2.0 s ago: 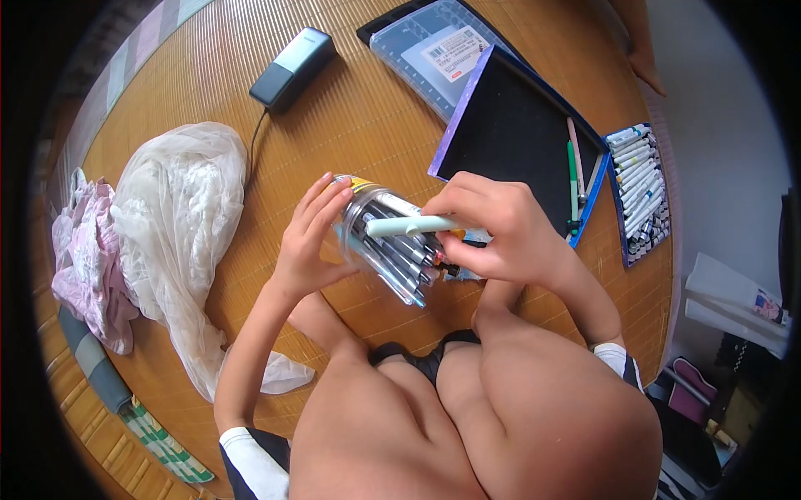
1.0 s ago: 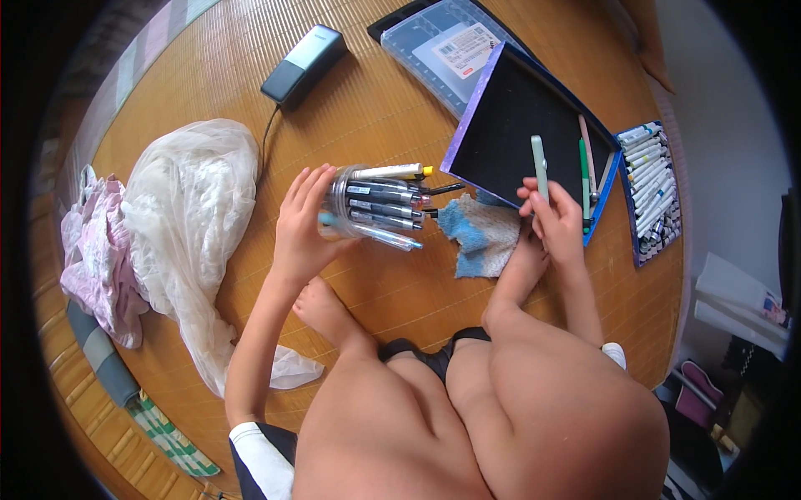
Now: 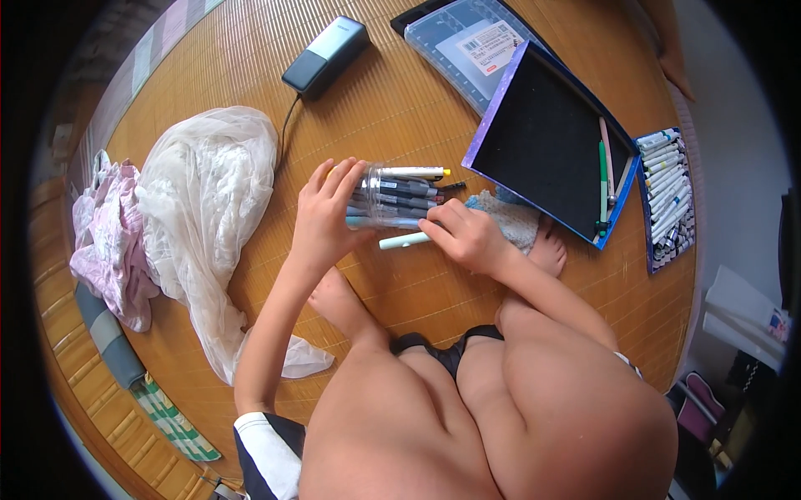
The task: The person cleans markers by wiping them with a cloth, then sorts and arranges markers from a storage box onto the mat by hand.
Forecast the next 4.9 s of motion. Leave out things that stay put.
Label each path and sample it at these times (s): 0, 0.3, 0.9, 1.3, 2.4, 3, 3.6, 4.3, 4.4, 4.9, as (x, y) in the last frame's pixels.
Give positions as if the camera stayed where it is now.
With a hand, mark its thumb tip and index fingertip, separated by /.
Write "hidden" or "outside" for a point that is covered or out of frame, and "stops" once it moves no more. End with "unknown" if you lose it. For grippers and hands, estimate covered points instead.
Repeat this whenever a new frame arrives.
pale mint pen: (411, 239) (410, 237) (430, 240) (497, 197) (485, 214) (488, 213) (505, 210) (473, 239) (471, 245) (476, 228)
green and pink pens: (606, 172) (606, 172) (606, 172) (606, 172) (606, 172) (608, 157) (512, 244) (485, 222) (478, 229) (479, 235)
left hand: (364, 228)/(362, 164) (361, 224)/(366, 165) (355, 236)/(318, 154) (367, 235)/(315, 156) (494, 192)/(510, 183) (496, 191)/(513, 180) (511, 225)/(527, 218) (502, 230)/(510, 238) (505, 241)/(509, 247) (473, 254)/(480, 259)
right hand: (439, 230)/(429, 221) (434, 225)/(426, 213) (432, 222)/(428, 207) (471, 217)/(467, 220) (594, 217)/(605, 210) (604, 184)/(612, 179) (539, 222)/(554, 223) (488, 203)/(479, 179) (485, 207)/(479, 187) (510, 189)/(512, 199)

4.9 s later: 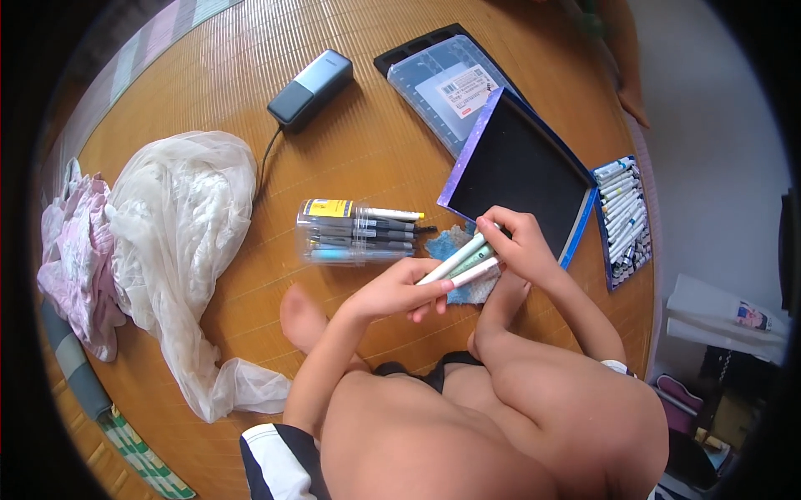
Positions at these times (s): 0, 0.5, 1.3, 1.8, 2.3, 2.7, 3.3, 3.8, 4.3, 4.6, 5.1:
pale mint pen: (453, 261) (427, 243) (394, 212) (407, 216) (391, 222) (428, 244) (400, 222) (383, 216) (366, 212) stops
green and pink pens: (468, 267) (428, 258) (390, 231) (394, 240) (394, 242) (431, 262) (403, 238) (383, 229) (366, 224) (370, 223) (377, 220)
left hand: (453, 285)/(457, 289) (403, 255)/(390, 237) (363, 192)/(397, 178) (373, 202)/(397, 177) (396, 213)/(409, 214) (365, 257)/(326, 196) (330, 269)/(322, 195) unknown
right hand: (484, 224)/(485, 233) (485, 231)/(480, 241) (462, 214)/(454, 223) (478, 210)/(443, 226) (438, 275)/(440, 229) (460, 286)/(468, 263) (446, 252)/(450, 237) (416, 252)/(418, 227) (385, 236)/(389, 214) (400, 220)/(396, 209) (407, 211)/(396, 203)

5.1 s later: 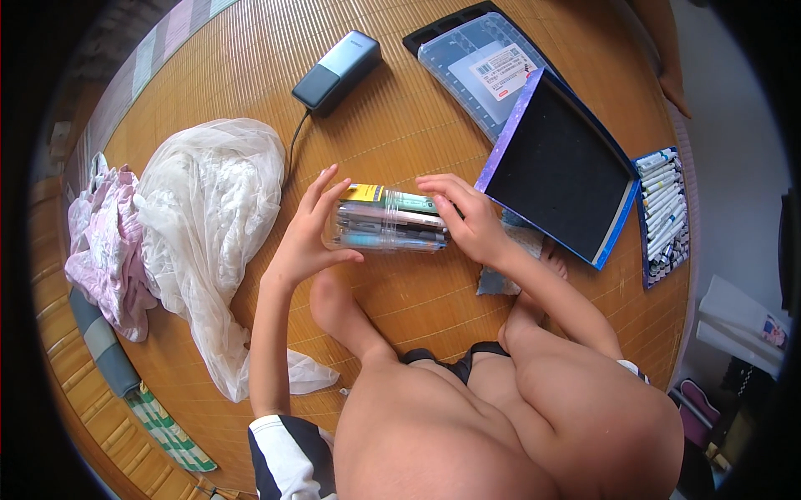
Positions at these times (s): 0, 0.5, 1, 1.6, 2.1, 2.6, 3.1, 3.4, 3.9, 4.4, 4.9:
blue and white cloth: (511, 255) (511, 255) (466, 186) (545, 336) (578, 385) (620, 378) (599, 394) (586, 397) (664, 352) (663, 275) (663, 284)
white marker with blue band: hidden hidden hidden hidden (680, 251) (680, 251) (680, 251) (680, 251) (680, 251) (667, 217) (665, 219)
left hand: (356, 257)/(350, 181) (388, 286)/(385, 288) (498, 245)/(499, 241) (530, 326)/(539, 312) (575, 366)/(576, 356) (585, 397)/(595, 376) (574, 349)/(572, 350) (570, 373)/(578, 358) (657, 263)/(655, 259) (652, 226)/(655, 214) (645, 229)/(646, 219)
right hand: (441, 197)/(429, 188) (617, 337)/(618, 319) (526, 495)/(534, 491) outside (561, 399)/(580, 371) (608, 396)/(608, 377) (625, 410)/(620, 404) (616, 388)/(611, 376) (674, 366)/(679, 325) (667, 295)/(665, 283) (667, 301)/(666, 290)

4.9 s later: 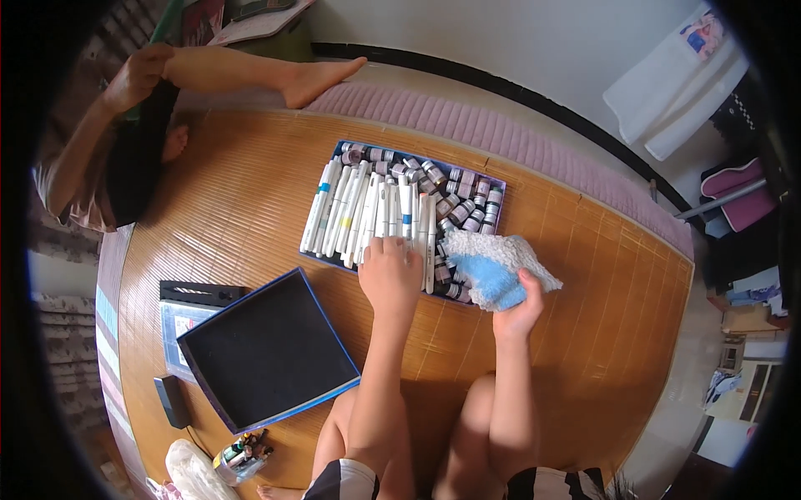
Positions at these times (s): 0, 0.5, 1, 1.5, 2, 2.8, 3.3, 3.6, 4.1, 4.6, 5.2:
blue and white cloth: (496, 267) (499, 260) (493, 262) (480, 254) (494, 253) (499, 249) (485, 252) (495, 255) (490, 255) (490, 251) (487, 246)
white marker with blue band: (407, 217) (460, 224) (492, 242) (492, 247) (503, 249) (468, 228) (507, 250) (501, 240) stops
left hand: (410, 253)/(398, 244) (455, 265)/(449, 254) (471, 278)/(466, 272) (474, 280)/(469, 273) (481, 282)/(481, 272) (463, 264)/(455, 256) (478, 277)/(478, 265) (478, 276)/(478, 262) (485, 277)/(487, 266) (484, 275)/(485, 264) (479, 274)/(481, 261)
right hand: (526, 272)/(518, 254) (480, 268)/(495, 247) (505, 250)/(494, 237) (488, 250)/(477, 247) (503, 248)/(493, 242) (503, 251)/(517, 234) (517, 246)/(515, 237) (546, 252)/(519, 253) (516, 248)/(516, 239) (514, 250)/(518, 244) (503, 249)/(512, 241)

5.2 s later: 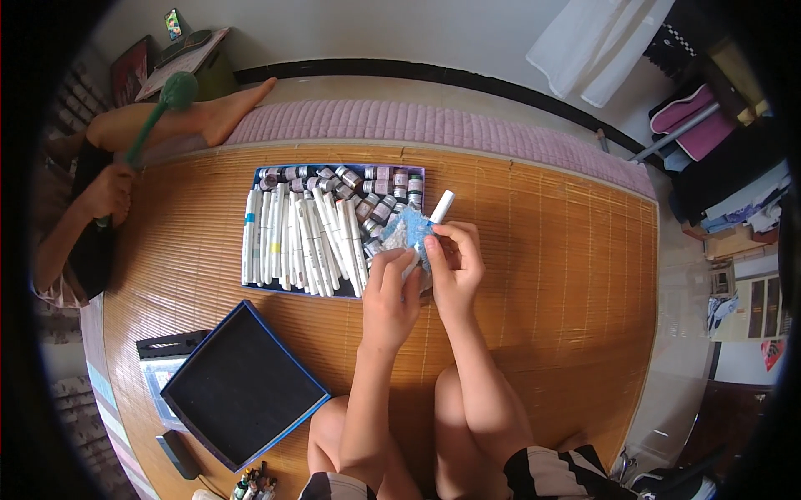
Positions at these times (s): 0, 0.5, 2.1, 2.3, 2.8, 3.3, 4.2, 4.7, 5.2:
blue and white cloth: (411, 240) (408, 238) (411, 234) (408, 235) (410, 234) (410, 233) (413, 243) (417, 247) (422, 255)
white marker with blue band: (428, 232) (431, 231) hidden (431, 233) (435, 233) (434, 235) (438, 237) (443, 240) (432, 234)
right hand: (428, 239)/(436, 228) (429, 245)/(436, 233) (422, 254)/(441, 235) (418, 256)/(437, 237) (420, 257)/(441, 237) (420, 256)/(440, 238) (449, 237)/(438, 226) (461, 250)/(430, 225) (463, 234)/(442, 227)

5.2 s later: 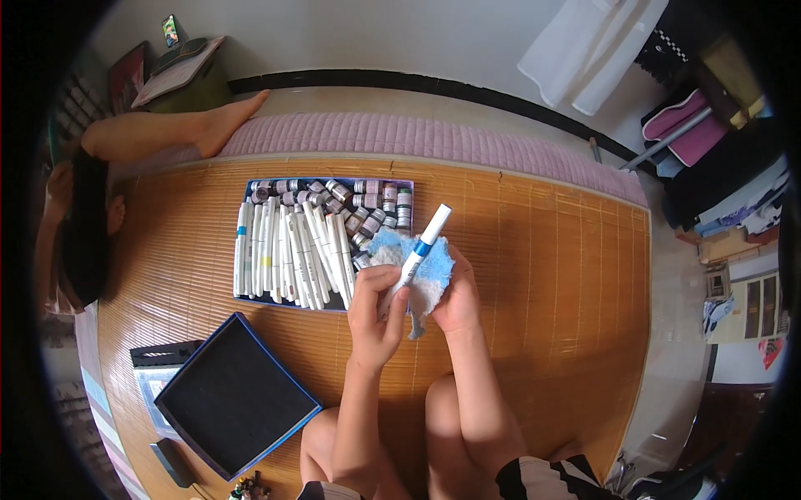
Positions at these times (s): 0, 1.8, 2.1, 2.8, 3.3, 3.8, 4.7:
white marker with blue band: (421, 249) hidden (440, 258) (442, 259) (434, 249) (430, 248) (437, 257)
right hand: (451, 248)/(430, 241) (445, 260)/(430, 247) (448, 258)/(431, 248) (453, 258)/(435, 252) (472, 251)/(438, 231) (442, 254)/(439, 241) (451, 257)/(438, 244)

